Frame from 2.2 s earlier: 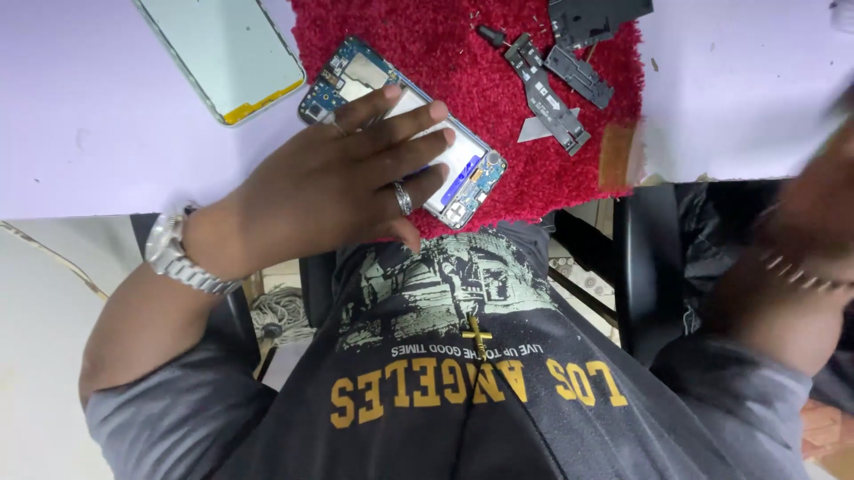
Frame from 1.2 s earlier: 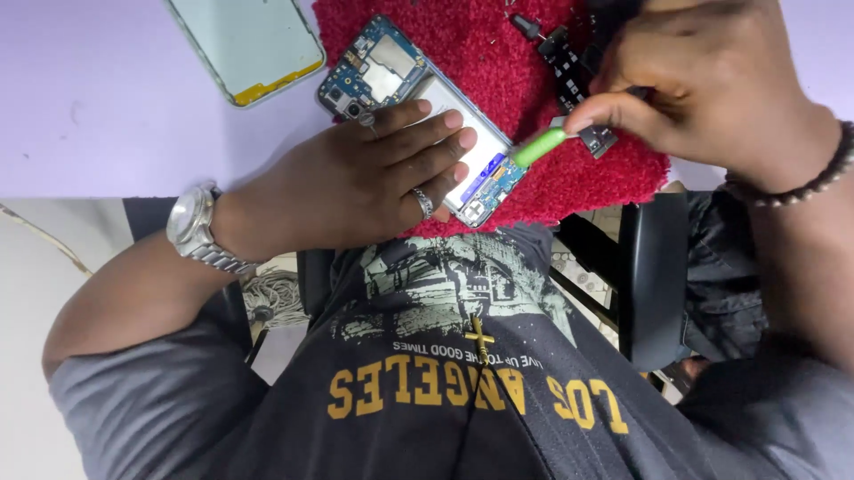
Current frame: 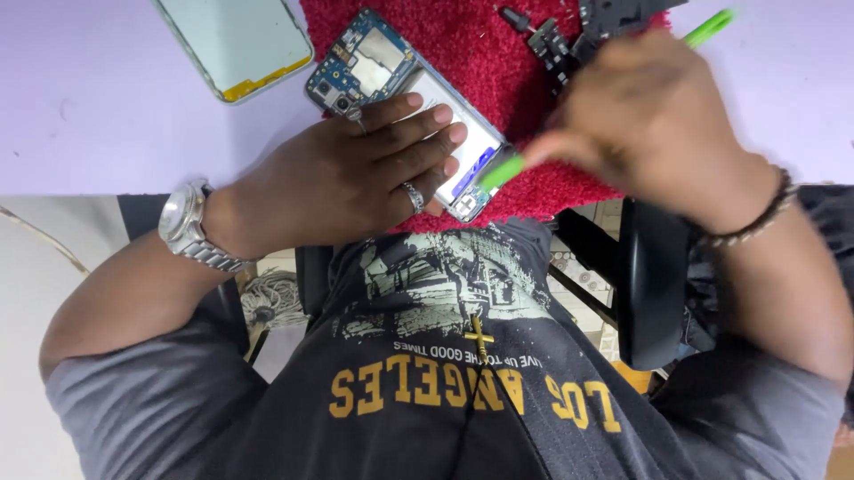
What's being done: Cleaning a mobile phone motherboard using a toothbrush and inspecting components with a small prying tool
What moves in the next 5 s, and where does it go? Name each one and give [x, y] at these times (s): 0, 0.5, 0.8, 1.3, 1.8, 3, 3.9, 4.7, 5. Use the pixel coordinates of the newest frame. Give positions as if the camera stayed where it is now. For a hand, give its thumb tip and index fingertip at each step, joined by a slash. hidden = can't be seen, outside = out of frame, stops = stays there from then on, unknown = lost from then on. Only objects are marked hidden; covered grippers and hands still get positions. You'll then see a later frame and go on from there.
green toothbrush: [600, 101] [587, 83] [624, 88] [675, 108] [596, 204] [599, 204] [607, 194] [653, 182] [556, 239]
left hand: [432, 175]/[443, 161] [438, 179]/[438, 166] [438, 179]/[439, 164] [443, 181]/[442, 157] [437, 181]/[442, 160] [435, 173]/[447, 150] [424, 170]/[445, 159] [425, 187]/[443, 163] [448, 215]/[453, 187]
right hand: [525, 152]/[599, 126] [566, 104]/[635, 81] [532, 146]/[594, 119] [587, 115]/[647, 108] [531, 229]/[577, 200] [541, 204]/[597, 204] [539, 186]/[598, 199] [648, 205]/[652, 175] [524, 250]/[498, 235]

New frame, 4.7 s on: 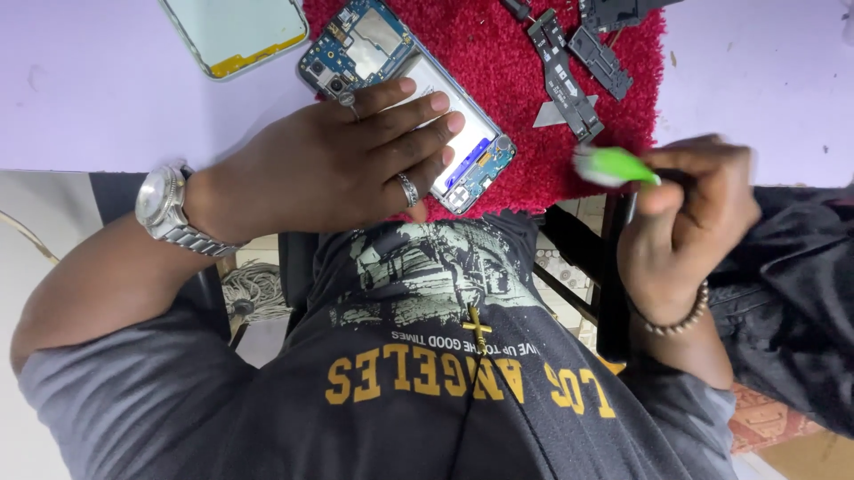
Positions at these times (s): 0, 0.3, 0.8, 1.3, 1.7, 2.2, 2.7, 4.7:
opened smartphone with exposed battery: [406, 99] [400, 110] outside outside [491, 18] [467, 44] [583, 126] [382, 27]
green toothbrush: [647, 176] [551, 231] [755, 132] [767, 129] [632, 287] [607, 264] [594, 248] outside
left hand: [422, 176]/[442, 151] [447, 204]/[453, 175] [483, 207]/[380, 68] [551, 133]/[563, 32] [558, 147]/[572, 55] [553, 171]/[570, 88] [544, 208]/[569, 160] [424, 116]/[435, 22]
right hand: [644, 198]/[645, 170] [521, 242]/[494, 226] [637, 147]/[645, 135] [627, 132]/[639, 137] [600, 171]/[627, 167] [594, 159]/[614, 152] [591, 154]/[601, 158] unknown

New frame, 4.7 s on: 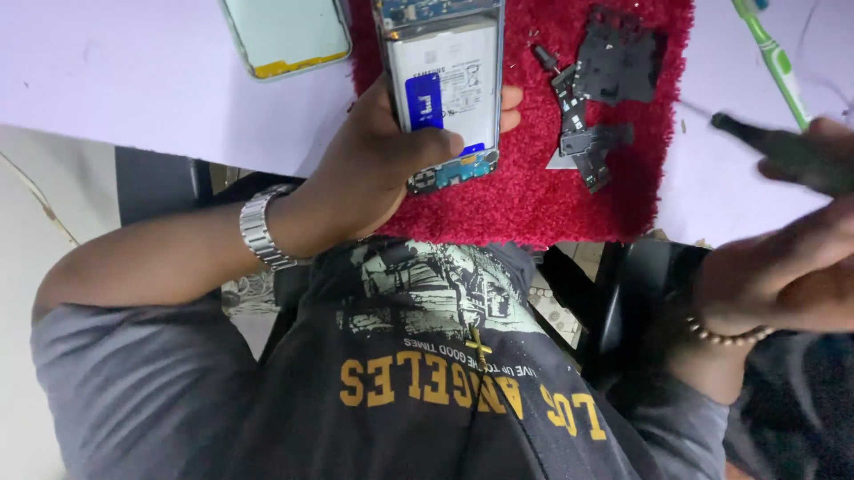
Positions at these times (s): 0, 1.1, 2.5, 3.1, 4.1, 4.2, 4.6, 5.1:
opened smartphone with exposed battery: [443, 60] [446, 66] [464, 66] stops
green and black screwdriver: hidden [569, 210] [565, 190] [585, 198] [579, 200] [578, 202] [583, 203] [597, 201]
left hand: [469, 141]/[489, 61] [456, 131]/[460, 58] [466, 128]/[472, 53] [465, 128]/[466, 51] [462, 126]/[469, 53] [462, 128]/[472, 62] [462, 130]/[470, 51] [464, 130]/[464, 53]

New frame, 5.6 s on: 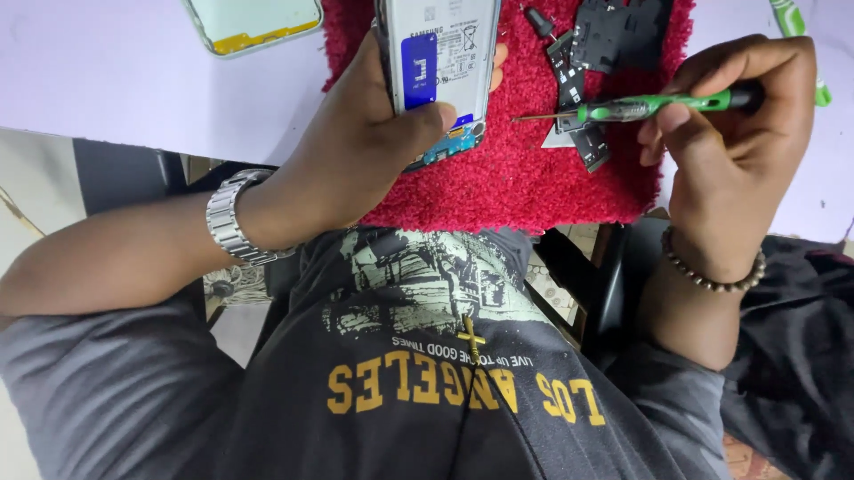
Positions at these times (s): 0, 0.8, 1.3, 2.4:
green and black screwdriver: [640, 108] [784, 155] hidden [786, 69]
right hand: [667, 100]/[716, 90] outside/[839, 115] [678, 40]/[710, 31] [508, 128]/[523, 114]

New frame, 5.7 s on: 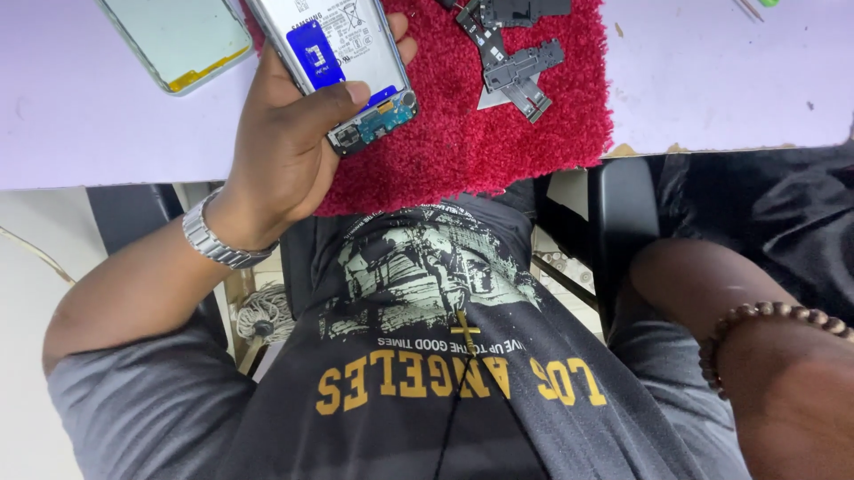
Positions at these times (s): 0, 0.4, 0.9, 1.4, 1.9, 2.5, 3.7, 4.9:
opened smartphone with exposed battery: [327, 29] [307, 39] [302, 18] [305, 8] [307, 11] [286, 1] [269, 6] [259, 9]
green and black screwdriver: [745, 5] [745, 5] [734, 0] outside outside [546, 74] [527, 72] [496, 107]
left hand: [369, 87]/outside [345, 94]/[337, 4] [350, 88]/[341, 1] [351, 91]/[351, 8] [353, 97]/outside [347, 98]/outside [331, 97]/outside [340, 96]/outside

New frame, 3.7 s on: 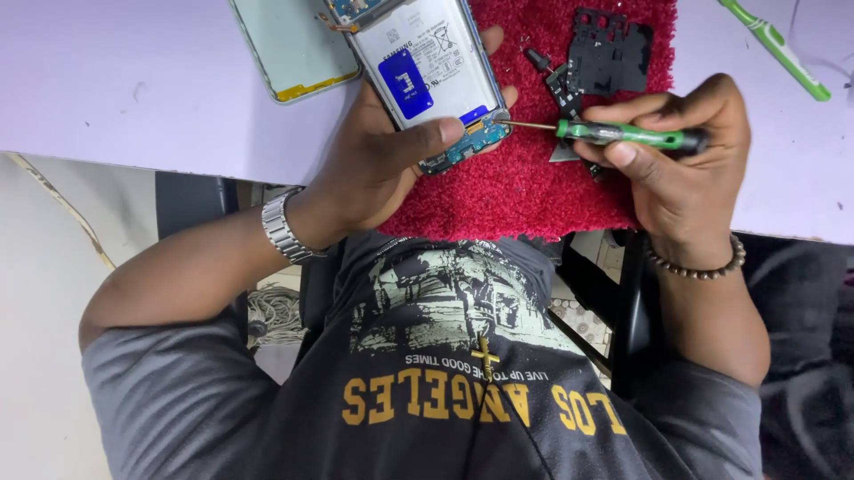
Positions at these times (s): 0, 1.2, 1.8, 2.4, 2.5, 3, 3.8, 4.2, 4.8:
green and black screwdriver: [611, 133] [579, 157] [577, 150] [575, 138] [575, 132] [572, 156] [574, 132] [568, 129] [568, 138]
left hand: [460, 130]/[454, 8] [462, 131]/[450, 15] [458, 128]/[437, 9] [459, 130]/[442, 14] [460, 129]/[445, 17] [459, 130]/[449, 19] [456, 131]/[454, 24] [455, 128]/[450, 23] [456, 130]/[456, 31]
right hand: [612, 146]/[664, 128] [589, 180]/[625, 202] [591, 172]/[623, 195] [597, 153]/[616, 175] [606, 141]/[614, 164] [595, 174]/[607, 172] [587, 143]/[606, 151] [579, 140]/[607, 154] [590, 146]/[609, 146]

